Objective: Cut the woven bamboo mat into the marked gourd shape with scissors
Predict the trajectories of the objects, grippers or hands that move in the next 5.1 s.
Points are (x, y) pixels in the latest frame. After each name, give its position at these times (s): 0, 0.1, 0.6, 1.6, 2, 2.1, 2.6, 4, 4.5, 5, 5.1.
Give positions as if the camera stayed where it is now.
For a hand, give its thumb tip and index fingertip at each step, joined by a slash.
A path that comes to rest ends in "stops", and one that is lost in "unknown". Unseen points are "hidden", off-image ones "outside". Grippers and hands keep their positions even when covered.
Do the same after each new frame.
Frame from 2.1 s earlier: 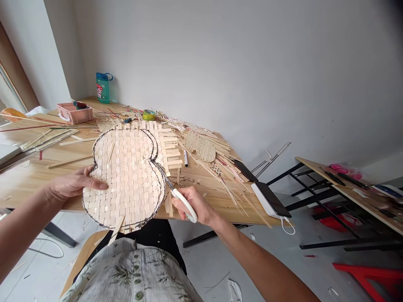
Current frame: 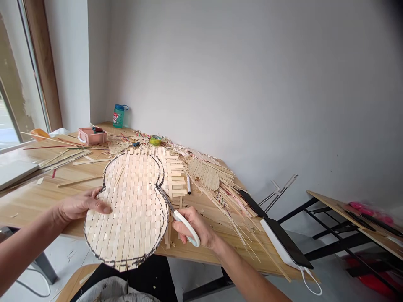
gourd-shaped woven bamboo mat: (130, 206) (130, 206) (130, 203) (131, 201) (133, 198) (134, 198) (131, 200) (133, 198) (132, 202) stops
left hand: (108, 213)/(120, 202) (108, 213)/(120, 202) (109, 210)/(120, 197) (109, 211)/(121, 197) (112, 187)/(120, 185) (113, 177)/(120, 179) (125, 181)/(127, 180) (124, 185)/(124, 179) (124, 186)/(123, 180) (125, 186)/(124, 183) (126, 186)/(120, 187)
right hand: (172, 229)/(182, 232) (171, 229)/(182, 231) (171, 227)/(181, 230) (171, 226)/(182, 231) (171, 226)/(183, 233) (171, 225)/(182, 232) (168, 228)/(178, 231) (168, 213)/(168, 230) (154, 216)/(154, 218) (152, 211)/(147, 209) (155, 210)/(151, 205)

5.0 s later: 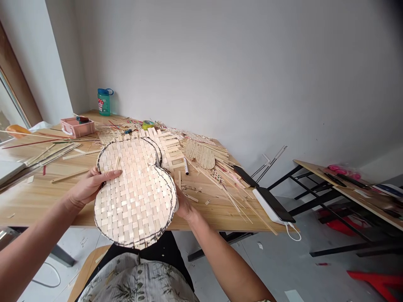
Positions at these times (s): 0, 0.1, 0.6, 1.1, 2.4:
right hand: (152, 195)/(148, 194) (155, 193)/(151, 189) (157, 196)/(155, 195) (158, 193)/(159, 199) (155, 196)/(150, 192)

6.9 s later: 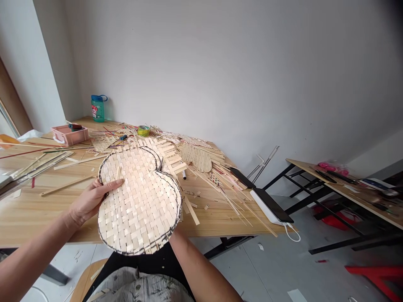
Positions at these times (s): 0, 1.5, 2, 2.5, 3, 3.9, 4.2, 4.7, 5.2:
gourd-shaped woven bamboo mat: (139, 197) (138, 199) (135, 201) (131, 202) (130, 206) (134, 209) (133, 213) stops
white-handled scissors: hidden hidden hidden (179, 206) (180, 198) (177, 196) stops
left hand: (126, 185)/(124, 187) (126, 186)/(123, 185) (125, 185)/(115, 186) (124, 186)/(119, 182) (123, 187)/(109, 190) (126, 191)/(121, 192) (126, 192)/(123, 193) (129, 192)/(126, 191) (128, 192)/(119, 193)

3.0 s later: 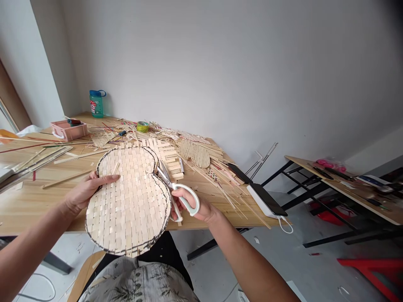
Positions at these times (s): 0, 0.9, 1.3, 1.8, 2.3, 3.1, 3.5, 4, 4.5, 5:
gourd-shaped woven bamboo mat: (128, 198) (133, 201) (132, 205) (134, 205) (133, 205) (131, 206) (131, 209) stops
left hand: (121, 180)/(108, 183) (125, 184)/(120, 185) (125, 184)/(122, 186) (127, 184)/(125, 184) (127, 185)/(118, 185) (126, 184)/(117, 188) (125, 186)/(121, 186) (124, 185)/(120, 185) unknown
right hand: (170, 191)/(170, 206) (166, 180)/(165, 194) (164, 182)/(169, 196) (164, 179)/(172, 194) (165, 181)/(172, 194) (168, 177)/(165, 193) (166, 176)/(171, 190) (165, 179)/(169, 194) (167, 182)/(172, 196) (168, 182)/(172, 195)

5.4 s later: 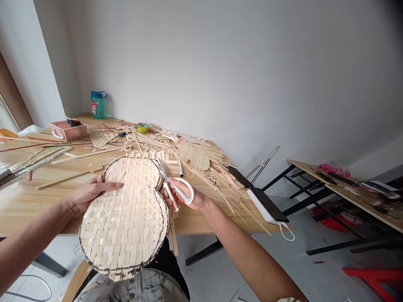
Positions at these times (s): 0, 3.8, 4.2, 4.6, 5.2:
right hand: (167, 177)/(166, 197) (175, 156)/(172, 153) (168, 166)/(168, 169) (167, 171)/(167, 175) (163, 171)/(163, 173)

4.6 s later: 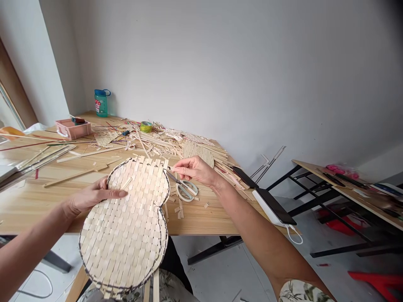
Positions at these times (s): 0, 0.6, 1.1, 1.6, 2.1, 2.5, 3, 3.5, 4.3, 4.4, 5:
gourd-shaped woven bamboo mat: hidden hidden (124, 227) (125, 226) (124, 223) (128, 219) (130, 217) (129, 217) (128, 219) (128, 220) (129, 215)
right hand: (173, 171)/(173, 175) (169, 171)/(168, 174) (169, 177)/(170, 179) (167, 178)/(168, 177) (168, 181)/(169, 182) (169, 168)/(169, 165) (147, 169)/(144, 164) (148, 169)/(143, 165) (147, 170)/(142, 167) (147, 170)/(142, 167) (174, 186)/(176, 191)

